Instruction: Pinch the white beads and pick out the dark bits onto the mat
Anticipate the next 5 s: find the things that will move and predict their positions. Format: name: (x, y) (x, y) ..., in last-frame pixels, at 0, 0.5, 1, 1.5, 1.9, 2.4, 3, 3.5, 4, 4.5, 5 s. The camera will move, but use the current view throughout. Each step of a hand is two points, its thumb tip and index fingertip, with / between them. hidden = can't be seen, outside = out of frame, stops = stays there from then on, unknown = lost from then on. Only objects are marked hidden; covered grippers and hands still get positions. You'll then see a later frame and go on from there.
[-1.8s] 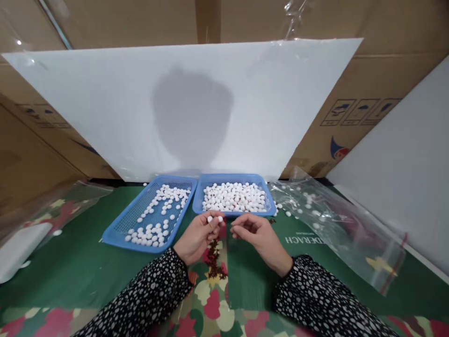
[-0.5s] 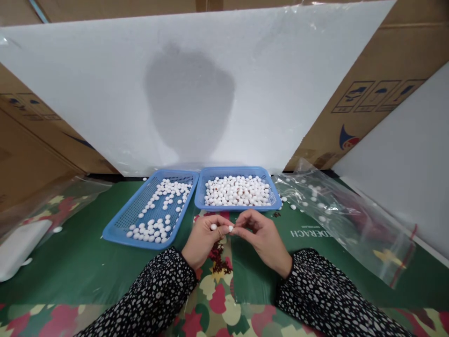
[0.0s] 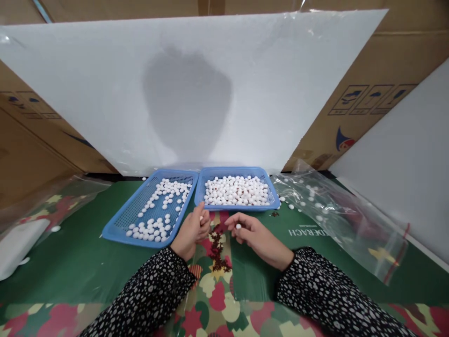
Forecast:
white bead: (201, 218) (217, 216) (223, 219) (224, 222) (225, 225) (226, 216) hidden hidden hidden hidden hidden
left hand: (209, 203)/(206, 223) (221, 214)/(222, 214) (227, 218)/(224, 220) (228, 221)/(228, 222) (228, 225)/(229, 225) (221, 213)/(216, 220) (219, 215)/(218, 216) (222, 217)/(219, 216) (226, 221)/(223, 222) stops
right hand: (232, 227)/(227, 226) (222, 236)/(219, 237) (230, 220)/(230, 221) (228, 224)/(230, 227) (227, 225)/(232, 227) (230, 217)/(227, 218) (225, 230)/(223, 232) (226, 232)/(224, 235) (229, 222)/(230, 226) (227, 224)/(232, 227) (226, 223)/(227, 223)

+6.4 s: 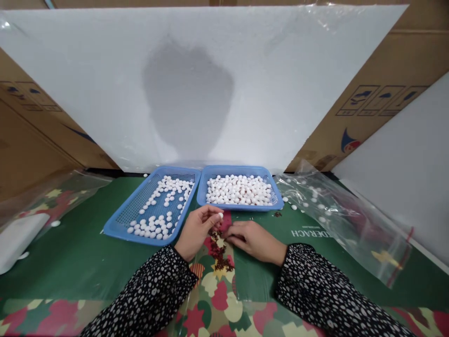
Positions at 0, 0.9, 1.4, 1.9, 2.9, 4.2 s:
white bead: (220, 215) (226, 220) (227, 220) (225, 224) (230, 186) hidden
left hand: (223, 214)/(223, 215) (230, 220)/(228, 219) (231, 223)/(233, 218) (231, 226)/(226, 226) (167, 215)/(165, 212) (179, 204)/(176, 208)
right hand: (229, 240)/(222, 243) (232, 224)/(233, 228) (232, 224)/(234, 228) (230, 227)/(232, 230) (229, 191)/(228, 189) (230, 247)/(228, 250)

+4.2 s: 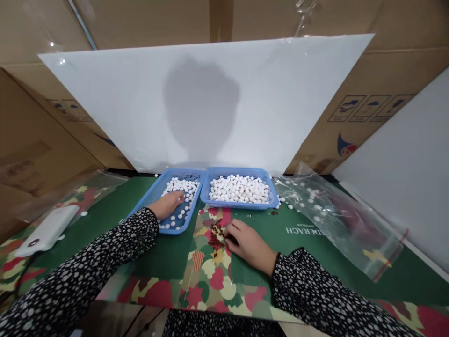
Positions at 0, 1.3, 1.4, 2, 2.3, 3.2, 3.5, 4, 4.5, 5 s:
white bead: hidden (219, 212) (220, 217) (226, 215) (227, 217) (243, 217) (246, 219) (253, 222) (249, 222) (249, 222)
white bead: hidden hidden hidden hidden hidden hidden (223, 214) (226, 217) (229, 220) (230, 222)
left hand: (185, 200)/(182, 204) (223, 207)/(227, 211) (225, 208)/(228, 208) (229, 212)/(227, 216) (230, 214)/(225, 218) (226, 210)/(225, 214) (228, 213)/(228, 211) (230, 216)/(228, 217) (231, 219)/(230, 220) (233, 221)/(230, 223)
right hand: (228, 240)/(226, 241) (234, 216)/(233, 216) (233, 215)/(232, 214) (232, 218)/(232, 220) (231, 219)/(233, 221) (240, 218)/(239, 218) (234, 242)/(235, 240) (235, 222)/(236, 222) stops

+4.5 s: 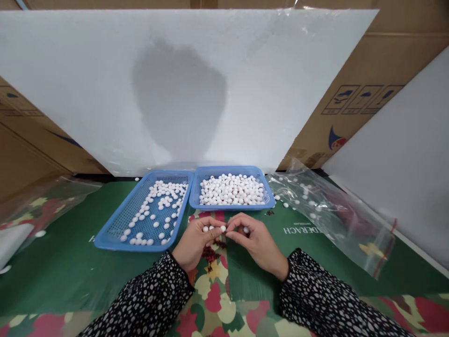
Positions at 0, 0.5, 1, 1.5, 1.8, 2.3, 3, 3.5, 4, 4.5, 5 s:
white bead: (211, 228) (212, 231) (210, 228) (211, 228) (213, 226) (213, 220) (221, 227) (223, 230) stops
left hand: (226, 227)/(225, 228) (228, 230)/(225, 232) (225, 229)/(225, 227) (227, 229)/(225, 229) (226, 223)/(220, 222) (219, 219)/(220, 217) (225, 225)/(220, 228) (226, 228)/(221, 233) (225, 231)/(223, 236) (226, 227)/(222, 228) (225, 228)/(218, 226)
right hand: (228, 232)/(229, 234) (228, 231)/(230, 230) (229, 230)/(232, 232) (228, 229)/(228, 228) (225, 232)/(223, 226) (224, 247)/(227, 246) (228, 229)/(229, 231) (227, 230)/(231, 234) (225, 232)/(227, 233) (235, 224)/(228, 222) (229, 234)/(221, 231)

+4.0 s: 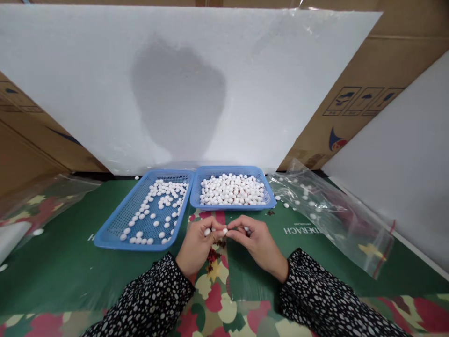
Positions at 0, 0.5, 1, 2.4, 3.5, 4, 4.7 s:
white bead: hidden (216, 227) (215, 228) (213, 221) (223, 227) (223, 228) (219, 214)
left hand: (227, 230)/(224, 236) (228, 227)/(223, 228) (227, 227)/(219, 226) (216, 213)/(215, 221) (227, 226)/(220, 228) (227, 227)/(219, 231) (216, 213)/(213, 219)
right hand: (227, 231)/(228, 232) (236, 223)/(229, 222) (231, 233)/(222, 231) (230, 228)/(234, 235) (229, 231)/(230, 234) (228, 231)/(230, 235) (220, 214)/(216, 209)

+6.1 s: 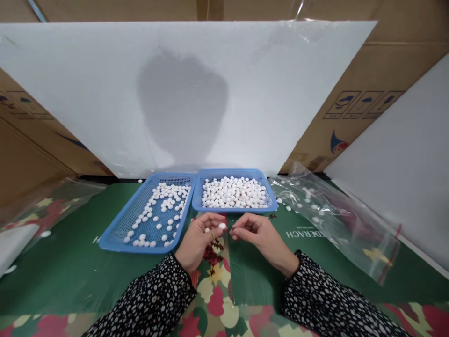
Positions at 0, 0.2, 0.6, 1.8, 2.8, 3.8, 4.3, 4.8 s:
white bead: (222, 226) (224, 229) (276, 184) hidden hidden hidden hidden hidden
white bead: (207, 230) (207, 230) (212, 226) (226, 232) hidden hidden hidden hidden
left hand: (227, 226)/(224, 222) (230, 233)/(222, 229) (221, 224)/(220, 220) (228, 233)/(224, 233) (220, 204)/(217, 201) (161, 238)/(164, 207) (183, 208)/(186, 195) (182, 198)/(181, 200)
right hand: (233, 228)/(234, 230) (233, 232)/(234, 235) (277, 188)/(276, 191) (228, 233)/(232, 236) (387, 285)/(382, 274) (266, 204)/(262, 201) (248, 233)/(240, 233) (228, 242)/(222, 243)

